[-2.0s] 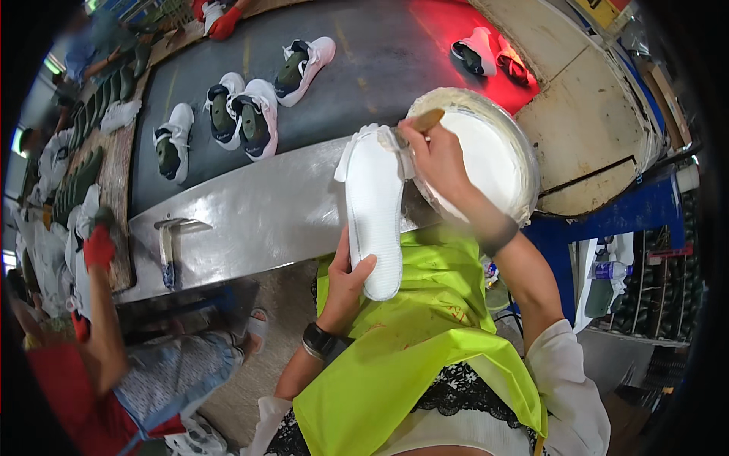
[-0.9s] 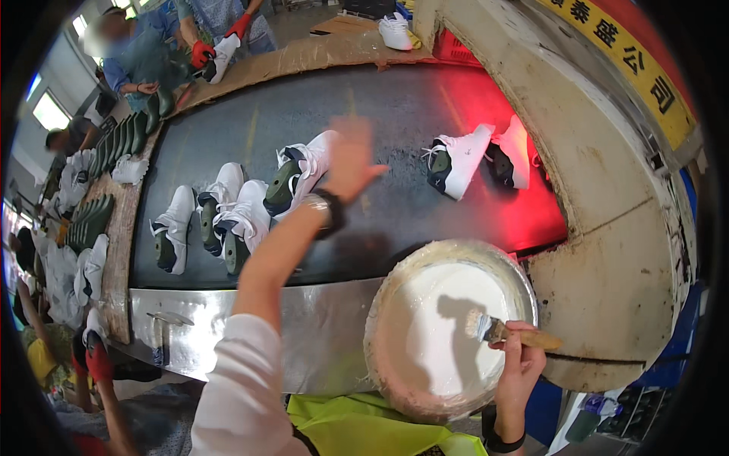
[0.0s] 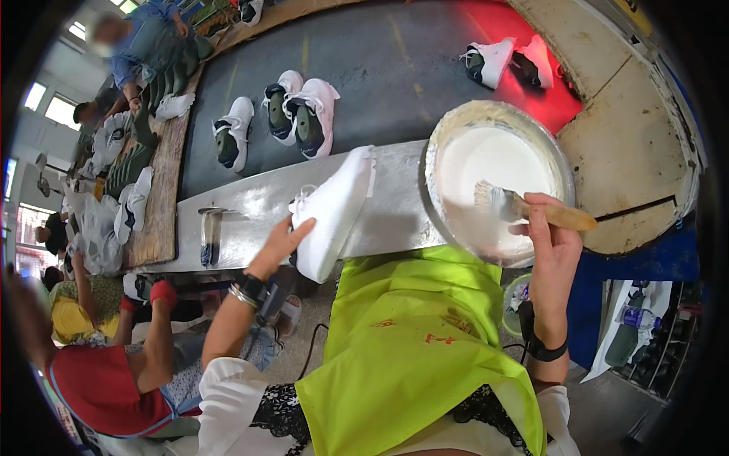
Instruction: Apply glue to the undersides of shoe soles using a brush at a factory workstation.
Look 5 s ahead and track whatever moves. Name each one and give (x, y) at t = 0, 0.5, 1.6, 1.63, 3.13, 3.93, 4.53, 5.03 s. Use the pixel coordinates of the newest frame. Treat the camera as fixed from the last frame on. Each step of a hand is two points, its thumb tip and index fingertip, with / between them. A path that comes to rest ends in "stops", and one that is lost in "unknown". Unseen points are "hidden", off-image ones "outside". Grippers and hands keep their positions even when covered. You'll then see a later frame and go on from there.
wooden-handled glue brush: (533, 210) (534, 214) (530, 183) (532, 182) (472, 154) (480, 145) (486, 192) (469, 190)
white sneaker on green last: (333, 213) (337, 212) (342, 209) (341, 210) (417, 210) (414, 208) (412, 211) (407, 184)
left hand: (310, 225)/(295, 207) (366, 181)/(355, 151) (370, 178)/(369, 175) (369, 180)/(368, 176) (397, 260)/(390, 229) (386, 264)/(379, 231) (380, 265)/(374, 230) (372, 234)/(367, 206)
right hand: (537, 209)/(526, 201) (537, 213)/(526, 202) (524, 183)/(524, 183) (524, 181)/(525, 181) (468, 152)/(459, 150) (473, 153)/(467, 151) (474, 191)/(469, 185) (469, 185)/(465, 184)

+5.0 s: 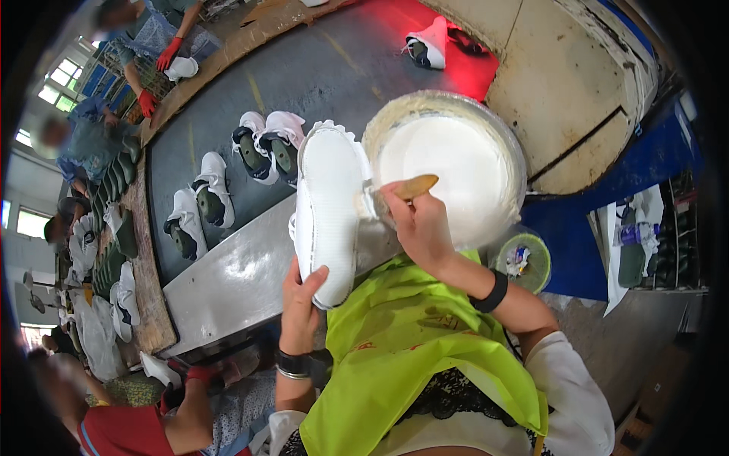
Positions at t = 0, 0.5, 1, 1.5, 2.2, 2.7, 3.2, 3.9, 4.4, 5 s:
wooden-handled glue brush: (396, 193) (468, 151) (474, 149) (466, 176) (422, 168) (363, 152) (343, 145) (313, 215) (296, 196) (297, 185)
white sneaker on green last: (330, 213) (360, 63) (369, 60) stops
white sneaker on green last: (284, 145) (284, 145) (290, 142) (294, 161) (276, 248) (316, 246) (328, 244) (324, 249) (326, 263) (334, 255)
left hand: (324, 266)/(315, 240) (372, 68)/(361, 78) (309, 149)/(273, 146) (277, 169)/(287, 163) (289, 282)/(250, 268) (330, 295)/(325, 273) (341, 297)/(326, 272) (344, 293)/(325, 271) (347, 293)/(324, 266) (351, 288)/(320, 267)
right hand: (393, 188)/(392, 188) (464, 152)/(459, 149) (474, 148)/(465, 149) (469, 173)/(459, 168) (418, 174)/(426, 175) (359, 153)/(354, 151) (326, 155)/(328, 156) (304, 217)/(306, 214) (287, 203)/(299, 201) (297, 199)/(298, 194)

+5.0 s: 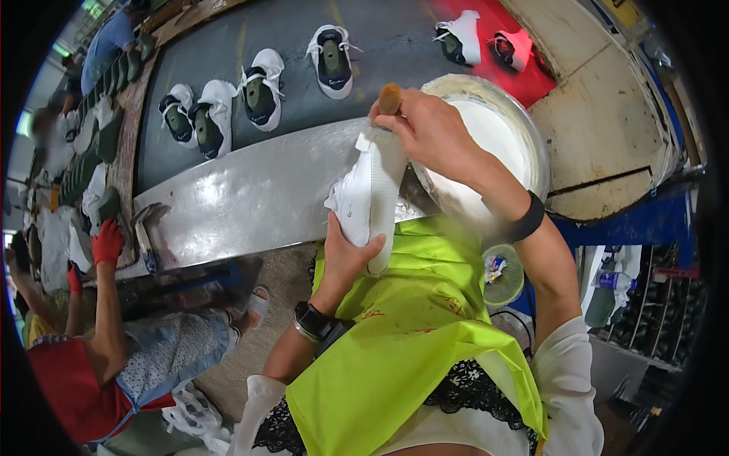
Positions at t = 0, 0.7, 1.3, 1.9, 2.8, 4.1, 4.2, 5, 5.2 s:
wooden-handled glue brush: (387, 105) (354, 98) (418, 96) (417, 164) (537, 152) (522, 161) (522, 160) (494, 134) (483, 142)
white sneaker on green last: (371, 196) (372, 203) (358, 189) (339, 166) (470, 38) stops
white sneaker on green last: (333, 62) (333, 62) (333, 62) (333, 62) (333, 62) (314, 177) (313, 178) (310, 173) (306, 172)
left hand: (382, 236)/(343, 207) (385, 236)/(347, 207) (364, 246)/(345, 211) (338, 224)/(335, 204) (420, 64)/(393, 26) (328, 131)/(308, 124) (325, 129)/(308, 127) (316, 102)/(310, 103) (301, 121)/(296, 120)
right hand: (383, 118)/(381, 114) (360, 118)/(366, 113) (413, 97)/(409, 100) (417, 160)/(415, 157) (536, 151)/(530, 146) (521, 158)/(511, 152) (521, 157)/(512, 152) (488, 134)/(489, 138) (482, 145)/(484, 148)

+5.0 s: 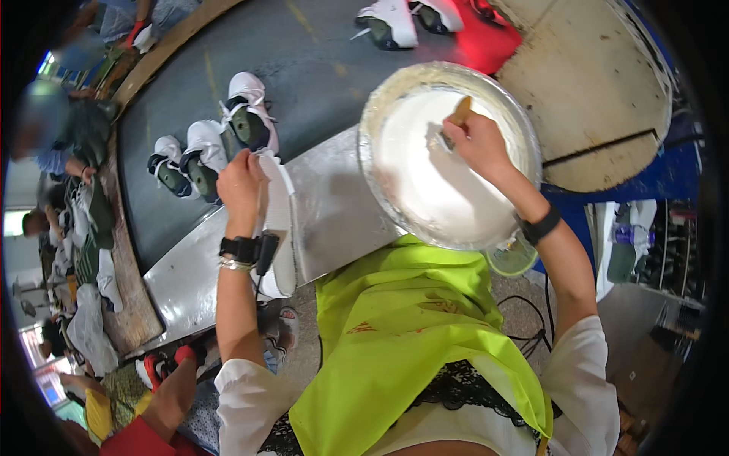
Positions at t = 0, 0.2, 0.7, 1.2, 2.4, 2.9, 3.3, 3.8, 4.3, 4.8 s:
wooden-handled glue brush: (454, 122) (446, 133) (469, 133) (340, 171) (412, 122) (379, 103) (416, 195) (445, 146) (498, 129) (491, 143)
white sneaker on green last: (273, 222) (270, 219) (264, 217) (324, 242) (350, 219) (352, 239) (328, 258) (340, 164) (357, 10) (374, 26)
white sneaker on green last: (249, 114) (249, 114) (249, 114) (249, 114) (249, 114) (249, 114) (249, 114) (249, 114) (249, 114) (286, 84)
left hand: (253, 153)/(250, 153) (248, 175)/(245, 172) (282, 245)/(224, 230) (335, 284)/(301, 243) (350, 262)/(315, 210) (353, 272)/(317, 220) (333, 279)/(303, 229) (318, 191)/(293, 153) (378, 35)/(332, 33) (315, 100)/(298, 96)
right hand: (447, 125)/(451, 127) (444, 138)/(450, 139) (462, 135)/(459, 132) (326, 180)/(324, 172) (407, 127)/(396, 119) (373, 102)/(365, 108) (407, 190)/(404, 184) (439, 147)/(432, 141) (491, 129)/(481, 122) (490, 144)/(478, 135)

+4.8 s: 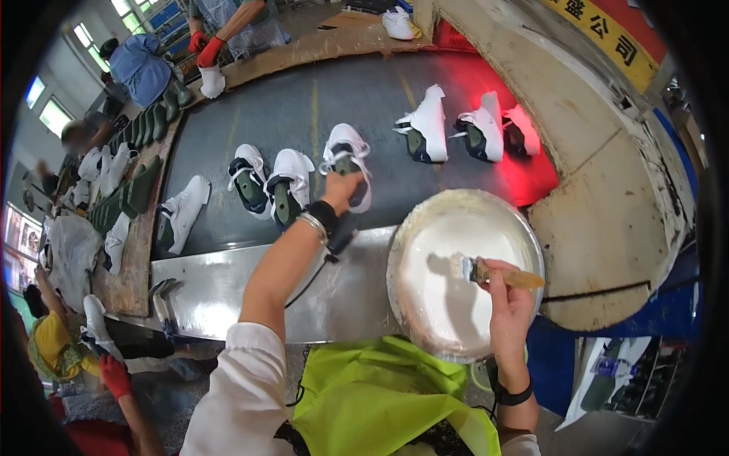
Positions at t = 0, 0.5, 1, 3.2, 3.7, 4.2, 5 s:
wooden-handled glue brush: (497, 274) (487, 288) (486, 280) (398, 293) (361, 309) (379, 317) (393, 331)
white sneaker on green last: (346, 166) (284, 282) (283, 290) (339, 336) (341, 341) (326, 342) (319, 348)
left hand: (363, 182)/(350, 171) (277, 309)/(260, 293) (300, 269)/(275, 238) (336, 361)/(322, 328) (340, 364)/(327, 332) (327, 365)/(316, 333) (319, 370)/(310, 337)
right hand: (495, 274)/(488, 264) (483, 286)/(476, 276) (482, 277)/(475, 269) (390, 285)/(391, 280) (351, 322)/(343, 308) (372, 320)/(370, 311) (388, 331)/(388, 325)

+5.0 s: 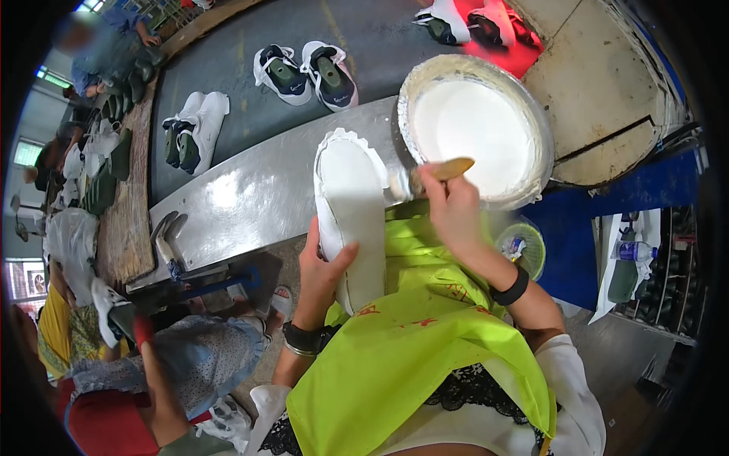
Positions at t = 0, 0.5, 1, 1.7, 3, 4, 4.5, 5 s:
wooden-handled glue brush: (428, 177) (373, 166) (424, 69) (421, 95) (532, 113) (532, 127) (489, 113) (499, 118)
white sneaker on green last: (351, 219) (351, 222) (343, 203) (321, 217) (431, 22) stops
white sneaker on green last: (330, 75) (330, 75) (330, 75) (330, 75) (330, 75) (363, 43) (307, 159) (326, 149)
left hand: (356, 243)/(338, 214) (358, 247)/(334, 216) (354, 256)/(309, 214) (330, 247)/(290, 205) (423, 34)/(396, 17) (363, 56)/(342, 53) (313, 199)/(273, 160) (329, 184)/(310, 162)
right hand: (423, 176)/(421, 173) (367, 177)/(360, 168) (407, 75)/(399, 67) (404, 98)/(398, 90) (535, 112)/(527, 108) (535, 123)/(526, 117) (482, 114)/(482, 115) (499, 115)/(496, 118)

